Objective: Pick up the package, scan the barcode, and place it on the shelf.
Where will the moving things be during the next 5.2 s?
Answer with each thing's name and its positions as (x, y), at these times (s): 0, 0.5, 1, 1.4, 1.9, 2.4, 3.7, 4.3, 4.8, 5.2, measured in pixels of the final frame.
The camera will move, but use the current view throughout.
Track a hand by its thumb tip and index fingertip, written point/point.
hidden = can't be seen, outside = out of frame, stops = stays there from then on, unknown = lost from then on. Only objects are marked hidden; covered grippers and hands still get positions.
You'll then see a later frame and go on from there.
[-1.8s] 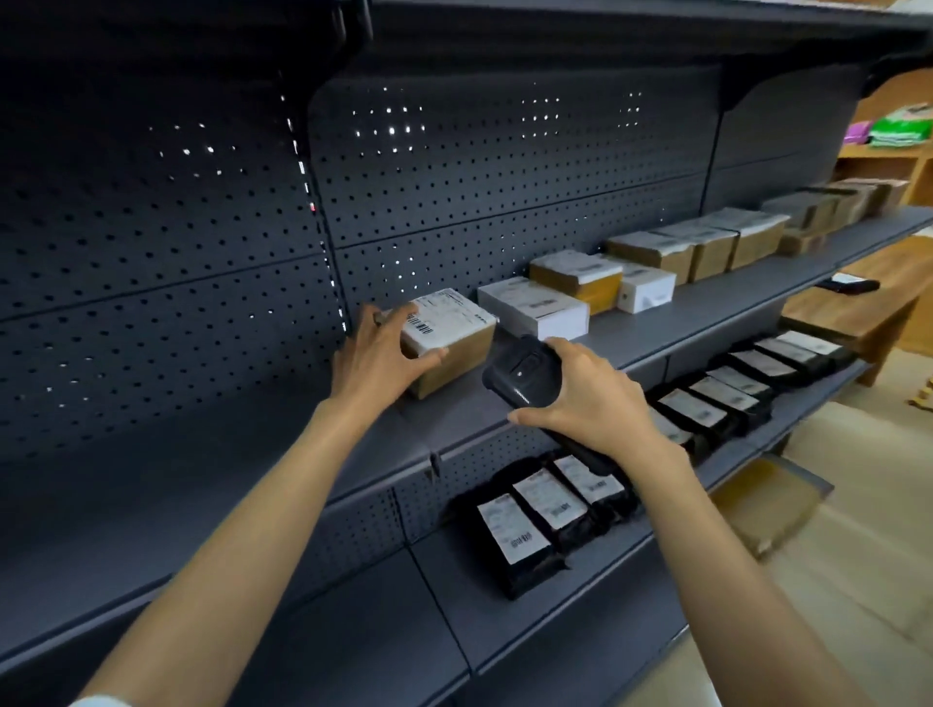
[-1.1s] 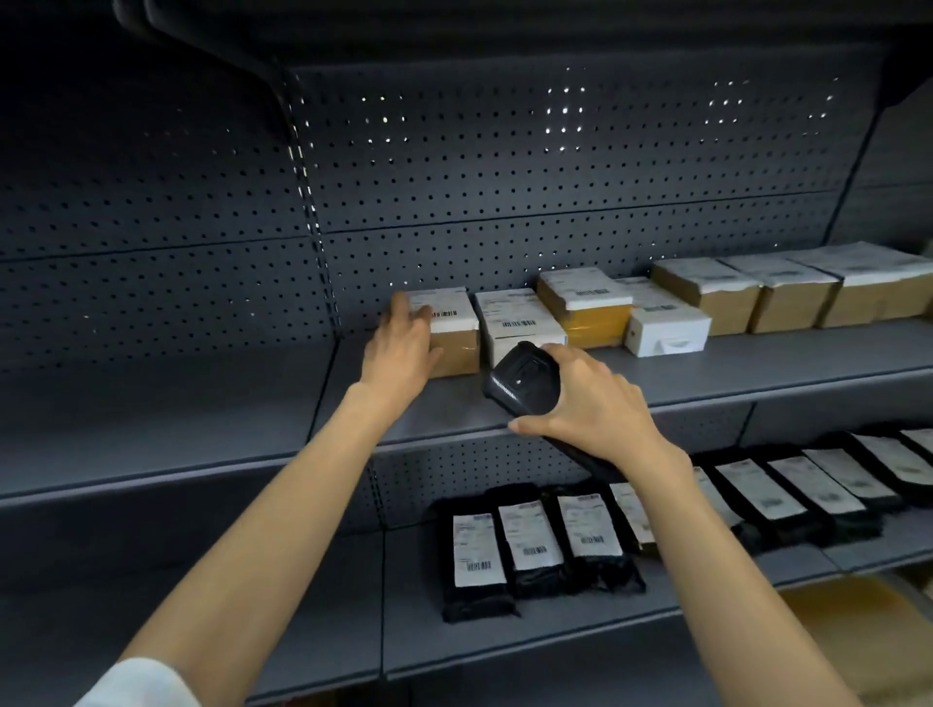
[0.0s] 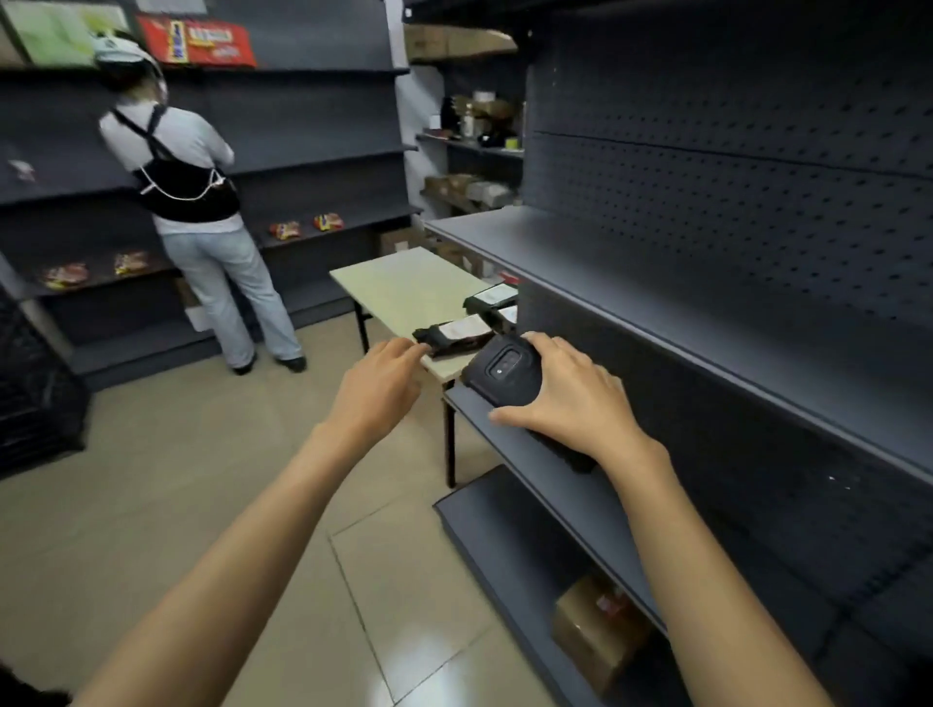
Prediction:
black handheld barcode scanner: (519, 388) (338, 372) (322, 297) (338, 271) (382, 267) (448, 276) (443, 273) (412, 224) (407, 226) (404, 242)
black plastic package with white label: (493, 300) (493, 300) (493, 300) (493, 300) (493, 300) (493, 300) (459, 281) (432, 218) (426, 210) (436, 237)
left hand: (412, 382)/(425, 344) (265, 378)/(271, 354) (266, 306)/(269, 291) (301, 271)/(308, 262) (368, 258)/(379, 254) (442, 274)/(457, 270) (442, 285)/(468, 273) (424, 232)/(441, 207) (418, 225)/(435, 200) (423, 248)/(447, 227)
right hand: (485, 413)/(517, 337) (311, 388)/(336, 348) (303, 304)/(323, 281) (322, 276)/(341, 262) (367, 265)/(392, 261) (437, 273)/(462, 275) (436, 267)/(457, 274) (404, 222)/(424, 219) (398, 225)/(417, 223) (397, 239)/(420, 239)

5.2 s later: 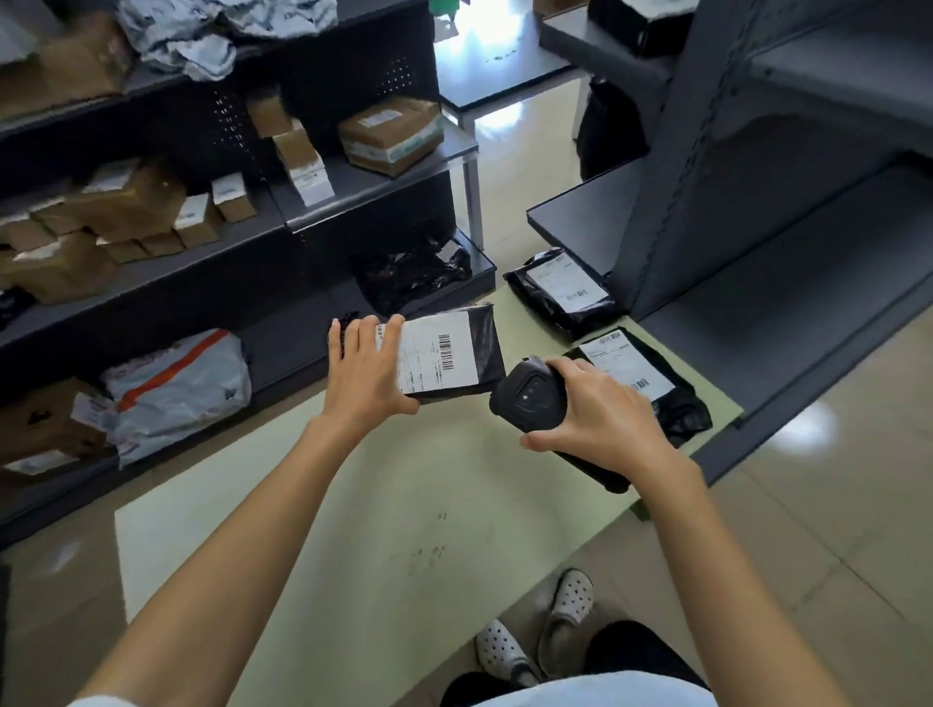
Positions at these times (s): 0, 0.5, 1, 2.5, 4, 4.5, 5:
black handheld barcode scanner: (545, 410) (829, 459) outside outside outside outside outside
black plastic package with white label: (426, 354) (688, 368) outside outside outside stops
left hand: (417, 407)/(395, 321) (655, 419)/(674, 325) outside outside outside outside outside
right hand: (519, 436)/(537, 365) (781, 472)/(827, 404) outside outside outside outside outside

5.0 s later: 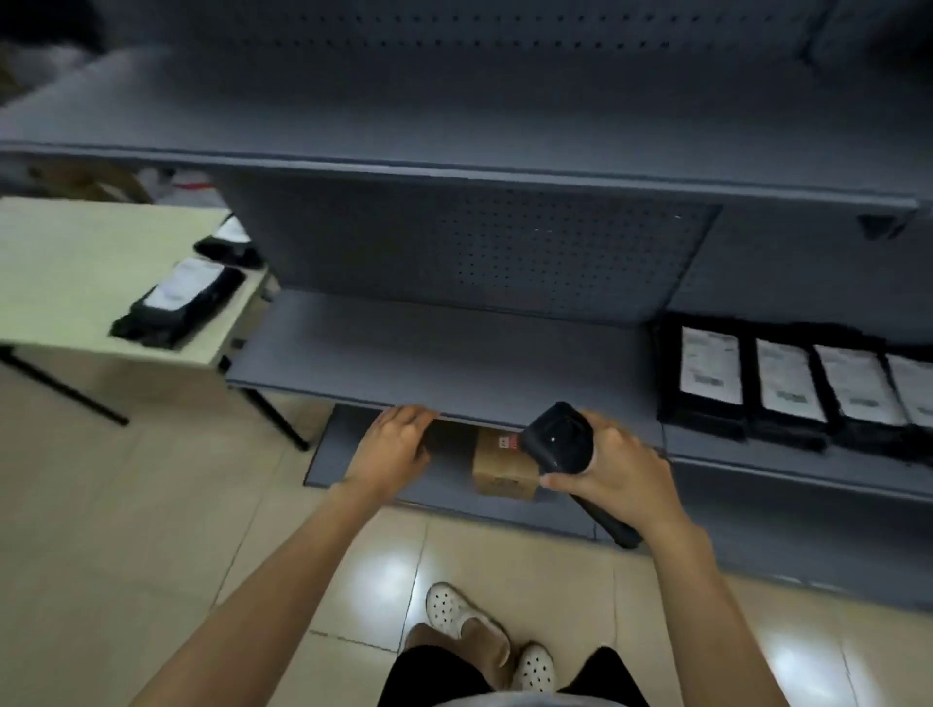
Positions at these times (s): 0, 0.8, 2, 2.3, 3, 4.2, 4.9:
black handheld barcode scanner: (571, 458) outside (16, 249) (40, 249) (89, 320) (8, 173) outside
black plastic package with white label: (179, 299) (179, 299) (179, 299) (179, 299) (176, 302) (68, 170) (7, 129)
left hand: (414, 457)/(434, 415) outside outside/(10, 243) (44, 243)/(74, 228) (169, 274)/(194, 271) (35, 188)/(37, 135) outside
right hand: (534, 483)/(563, 422) outside outside/(31, 235) (11, 252)/(67, 234) (71, 310)/(131, 309) outside/(31, 161) outside

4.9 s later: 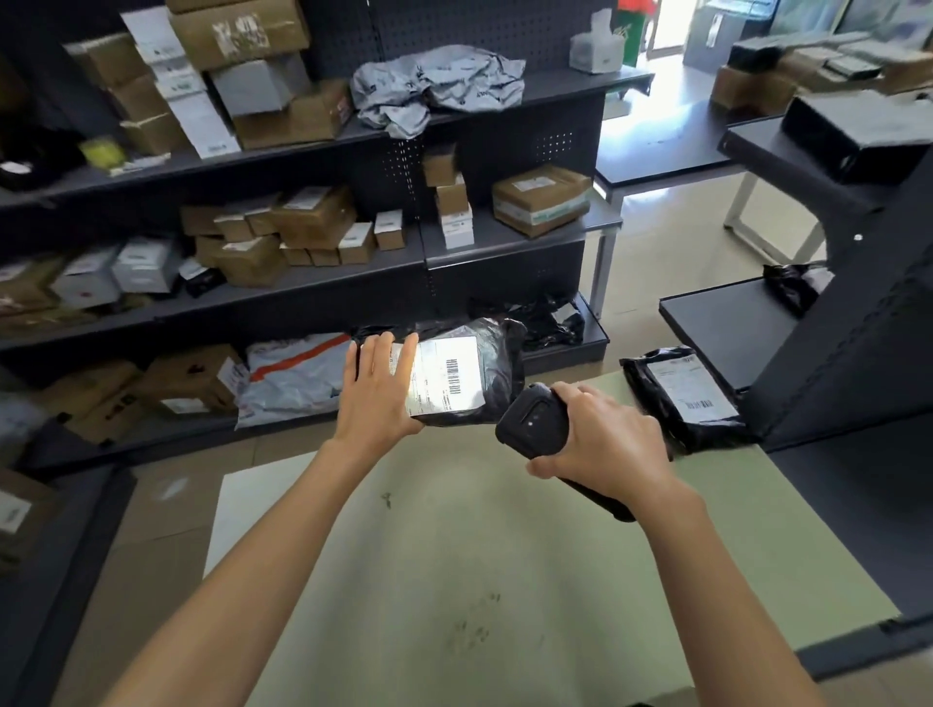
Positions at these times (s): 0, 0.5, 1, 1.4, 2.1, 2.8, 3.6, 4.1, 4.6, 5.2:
black handheld barcode scanner: (551, 436) (653, 502) outside outside outside outside outside outside outside outside
black plastic package with white label: (439, 375) (524, 408) (850, 539) outside outside outside outside outside outside outside
left hand: (429, 422)/(405, 340) (504, 464)/(496, 375) (802, 601)/(830, 479) outside outside outside outside outside outside outside
right hand: (525, 461)/(546, 400) (619, 522)/(649, 450) outside outside outside outside outside outside outside outside

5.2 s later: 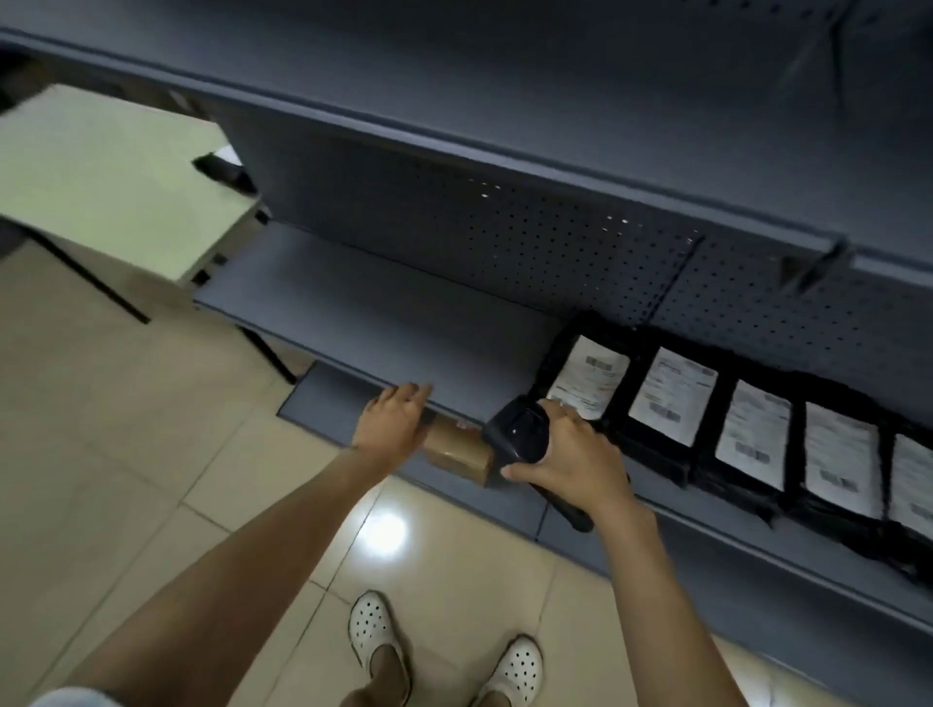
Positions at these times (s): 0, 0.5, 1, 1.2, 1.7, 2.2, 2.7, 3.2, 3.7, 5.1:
black handheld barcode scanner: (532, 448) (145, 420) outside outside outside outside (89, 146) (188, 136) (187, 142) outside
black plastic package with white label: (227, 168) (227, 168) (227, 168) (227, 168) (227, 168) (227, 168) (227, 168) (256, 154) (259, 176) outside
left hand: (426, 422)/(429, 379) (79, 448)/(71, 399) outside outside outside outside/(5, 127) (121, 142)/(147, 131) (228, 119)/(252, 116) (230, 150)/(264, 140) outside
right hand: (497, 473)/(533, 405) (98, 461)/(146, 367) outside outside outside outside/(2, 119) (68, 141)/(111, 140) (173, 128)/(215, 131) (173, 135)/(210, 140) outside

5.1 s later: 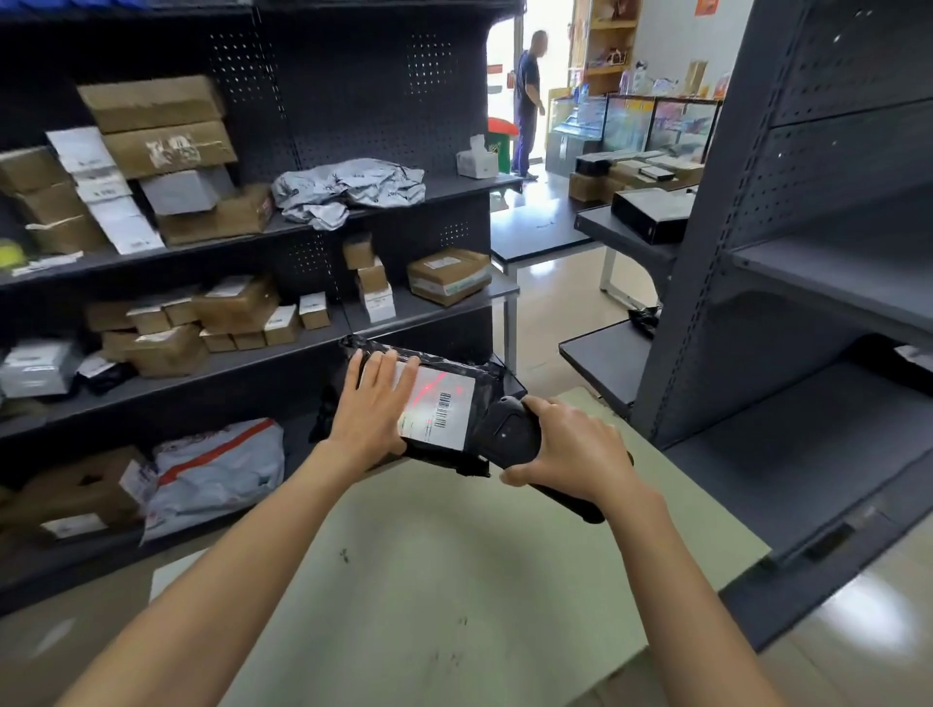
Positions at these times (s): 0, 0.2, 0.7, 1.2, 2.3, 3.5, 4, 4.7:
black handheld barcode scanner: (525, 448) (544, 455) (590, 467) (802, 535) outside outside outside outside
black plastic package with white label: (417, 407) (427, 409) (464, 411) (635, 457) outside outside (900, 392) (886, 391)
left hand: (399, 449)/(405, 364) (407, 459)/(412, 369) (443, 457)/(454, 370) (624, 494)/(648, 404) outside outside outside/(900, 367) (932, 383)/(887, 373)
right hand: (498, 471)/(516, 398) (519, 480)/(534, 417) (565, 489)/(583, 425) (763, 555)/(796, 476) outside outside outside outside

